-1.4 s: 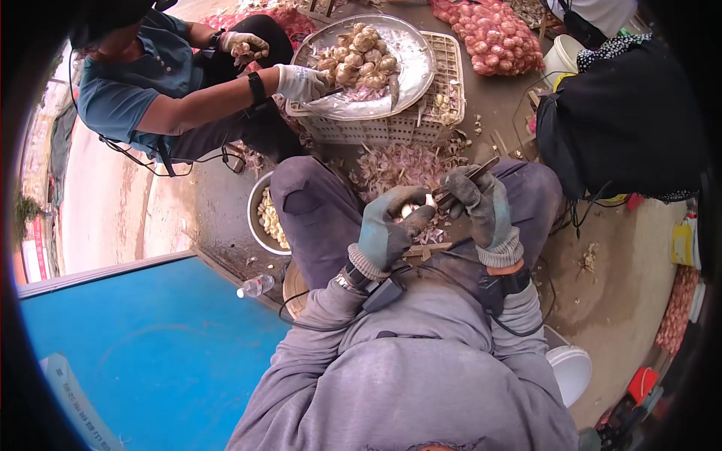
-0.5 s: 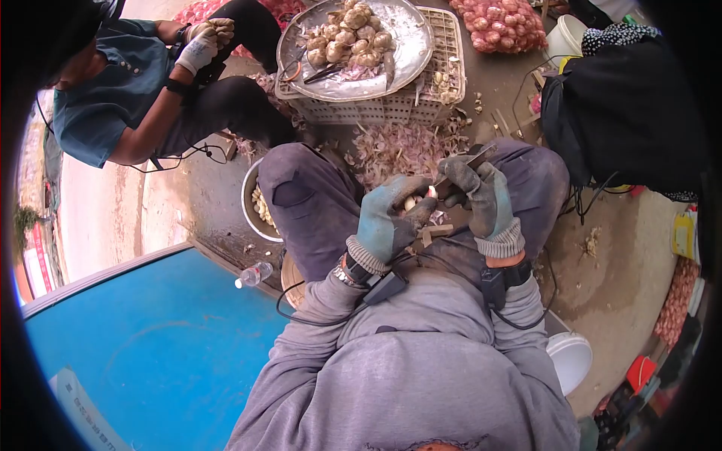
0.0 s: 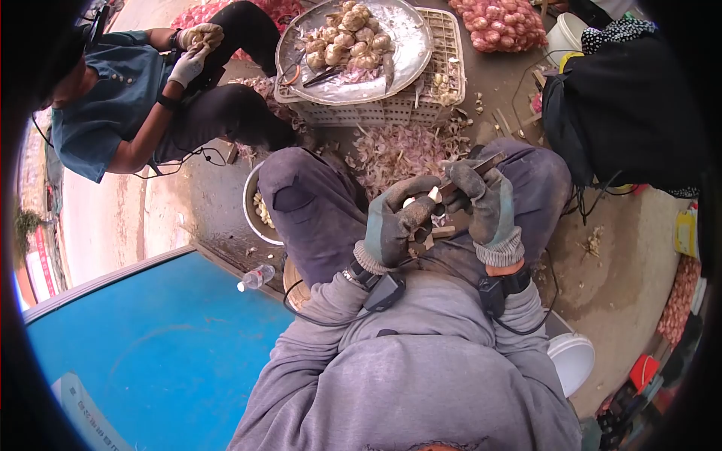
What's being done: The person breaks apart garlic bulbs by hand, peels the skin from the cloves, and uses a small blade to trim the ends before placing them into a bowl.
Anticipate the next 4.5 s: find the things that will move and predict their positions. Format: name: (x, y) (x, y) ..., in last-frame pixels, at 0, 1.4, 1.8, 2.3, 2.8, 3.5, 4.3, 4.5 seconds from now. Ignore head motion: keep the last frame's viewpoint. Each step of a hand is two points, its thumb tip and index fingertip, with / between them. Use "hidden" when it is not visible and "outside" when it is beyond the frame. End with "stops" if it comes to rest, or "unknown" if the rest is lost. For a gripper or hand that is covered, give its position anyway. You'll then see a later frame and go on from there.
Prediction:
small metal blade: (472, 175) (478, 180) (478, 182) (481, 179) (479, 180) (481, 185) (444, 188) (443, 185)
handful of garlic cloves: (420, 201) (424, 199) (427, 204) (427, 199) (424, 200) (384, 207) (235, 228) (246, 219)
left hand: (432, 200)/(436, 186) (429, 196)/(437, 189) (432, 198)/(439, 195) (436, 196)/(438, 187) (436, 199)/(435, 186) (379, 191)/(389, 173) (220, 210)/(231, 199) (225, 202)/(245, 180)
right hand: (464, 172)/(451, 168) (467, 180)/(458, 170) (494, 186)/(462, 172) (488, 178)/(463, 171) (483, 179)/(460, 179) (476, 184)/(464, 181) (433, 187)/(428, 188) (433, 182)/(425, 183)

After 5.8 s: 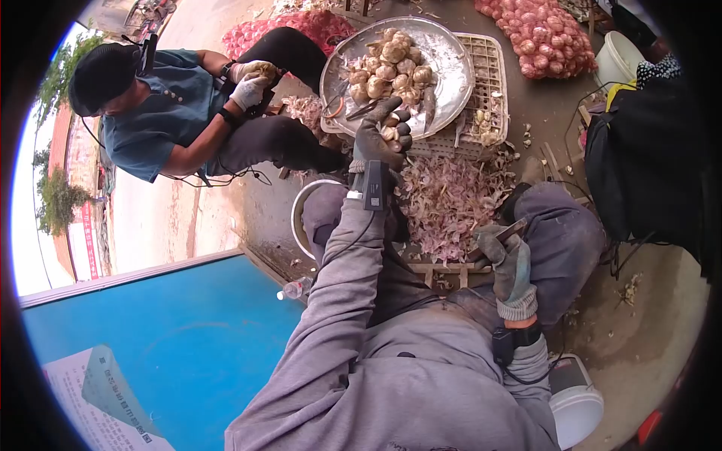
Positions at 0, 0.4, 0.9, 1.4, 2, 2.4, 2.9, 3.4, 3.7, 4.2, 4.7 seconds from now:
small metal blade: (501, 237) (502, 239) (489, 265) (499, 262) (516, 242) (513, 240) (512, 256) (518, 251) (516, 246) (520, 254) (525, 256)
handful of garlic cloves: (390, 134) (416, 215) (431, 264) (443, 270) (452, 277) (450, 278) (450, 276) (456, 277) (461, 273) (457, 273) (470, 276)
left hand: (385, 107)/(398, 101) (411, 186)/(436, 172) (438, 238)/(456, 232) (453, 245)/(470, 243) (460, 248)/(476, 236) (459, 249)/(477, 237) (455, 253)/(469, 241) (464, 252)/(477, 242) (466, 249)/(475, 241) (464, 249)/(477, 242) (476, 259)/(487, 250)
right hand: (490, 238)/(481, 233) (496, 236)/(481, 231) (490, 259)/(469, 244) (486, 254)/(479, 239) (522, 245)/(494, 230) (517, 243)/(491, 231) (502, 250)/(494, 237) (502, 248)/(502, 231) (514, 246)/(496, 228) (515, 253)/(504, 244) (520, 255)/(505, 240)

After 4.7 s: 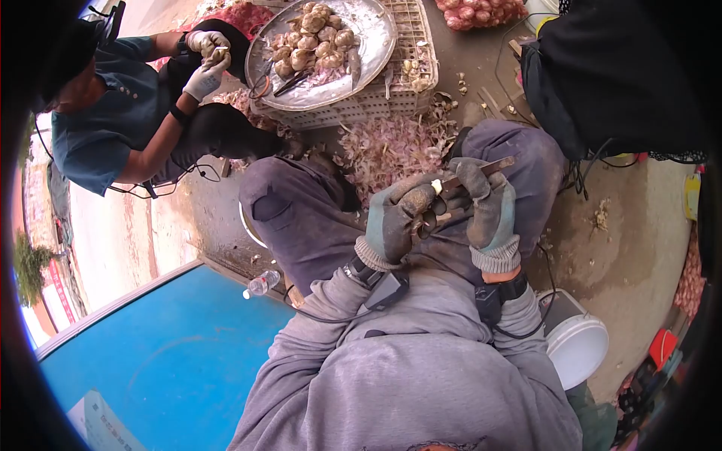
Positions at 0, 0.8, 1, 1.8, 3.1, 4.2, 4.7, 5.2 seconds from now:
small metal blade: (478, 173) (470, 173) (471, 173) (471, 191) (469, 176) (467, 185) (464, 176) (453, 180)
left hand: (426, 188)/(437, 180) (423, 184)/(434, 177) (422, 183)/(434, 176) (426, 189)/(438, 182) (450, 222)/(455, 205) (431, 197)/(435, 204) (431, 200)/(439, 202) (415, 187)/(426, 192)
right hand: (472, 169)/(454, 163) (476, 168)/(447, 164) (479, 168)/(448, 168) (454, 197)/(449, 194) (445, 186)/(438, 185) (449, 191)/(441, 189) (445, 189)/(440, 186) (436, 185)/(430, 184)

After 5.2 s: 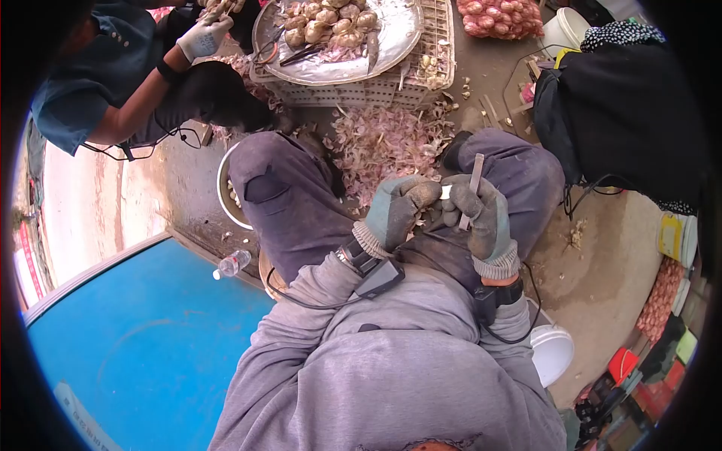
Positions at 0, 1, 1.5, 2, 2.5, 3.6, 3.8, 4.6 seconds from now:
small metal blade: (473, 189) (462, 174) (453, 177) (454, 173) (446, 179) (446, 177) (450, 174) (453, 165)
handful of garlic cloves: (430, 203) (397, 194) (414, 186) (407, 183) stops
left hand: (433, 189)/(441, 196) (404, 165)/(411, 172) (415, 176)/(415, 173) (417, 187)/(416, 173) (417, 182)/(415, 173) (418, 180)/(420, 166) stops
right hand: (456, 192)/(447, 188) (451, 171)/(439, 169) (432, 181)/(432, 174) (434, 177)/(431, 171) (435, 179)/(426, 186) (434, 178)/(426, 182) (436, 176)/(429, 180) (474, 147)/(440, 141)

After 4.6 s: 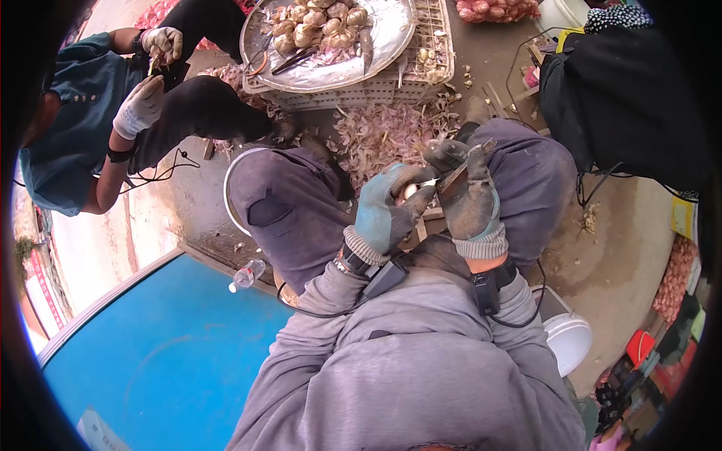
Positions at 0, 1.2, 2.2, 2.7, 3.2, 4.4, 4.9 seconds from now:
small metal blade: (461, 170) (475, 175) (469, 190) (440, 157) (420, 154) (413, 174) (438, 185)
handful of garlic cloves: (411, 192) (429, 197) (397, 205) (398, 188) (400, 190) (393, 206) (413, 230)
left hand: (431, 193)/(429, 177) (429, 211)/(427, 191) (397, 170)/(415, 167) (413, 182)/(412, 166) (414, 190)/(408, 155) (374, 158)/(408, 170) (413, 190)/(432, 209)
right hand: (482, 150)/(446, 145) (460, 173)/(449, 166) (444, 206)/(438, 202) (420, 170)/(420, 169) (415, 164)/(417, 184) (400, 186)/(399, 163) (432, 191)/(430, 164)

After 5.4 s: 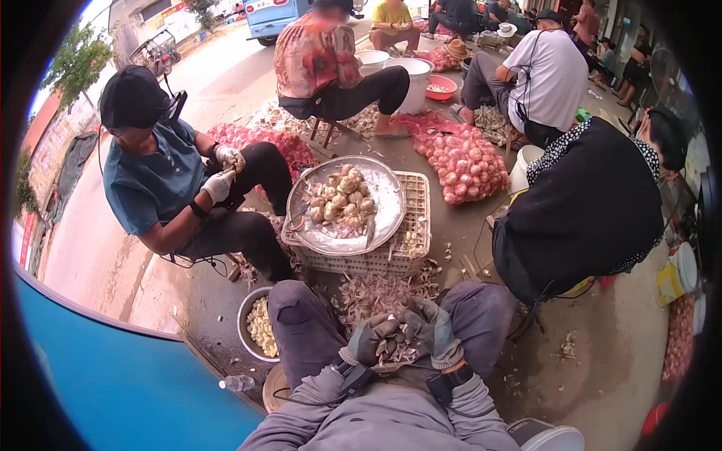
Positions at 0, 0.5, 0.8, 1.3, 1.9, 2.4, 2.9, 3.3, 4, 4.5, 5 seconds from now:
small metal blade: (415, 312) (412, 308) (423, 301) (423, 307) (425, 310) (432, 311) (430, 312) (431, 312) (437, 312) (426, 319) (427, 317)
handful of garlic cloves: (389, 342) (395, 340) (396, 323) (394, 323) (392, 324) (395, 328) (399, 328) (399, 325) (394, 326) (393, 332) (394, 326)
left hand: (392, 321)/(402, 325) (402, 331)/(409, 329) (399, 327)/(404, 321) (401, 328)/(399, 314) (396, 325)/(401, 314) (395, 327)/(401, 322) (399, 328)/(404, 320) (401, 322)/(407, 318) (401, 329)/(404, 319) stops
right hand: (411, 311)/(403, 303) (428, 297)/(409, 293) (423, 303)/(408, 301) (417, 306)/(412, 299) (419, 310)/(411, 309) (432, 309)/(421, 309) (426, 311)/(418, 308) (424, 310)/(418, 307) (434, 311)/(425, 307) (416, 320)/(414, 312) (416, 322)/(413, 317)

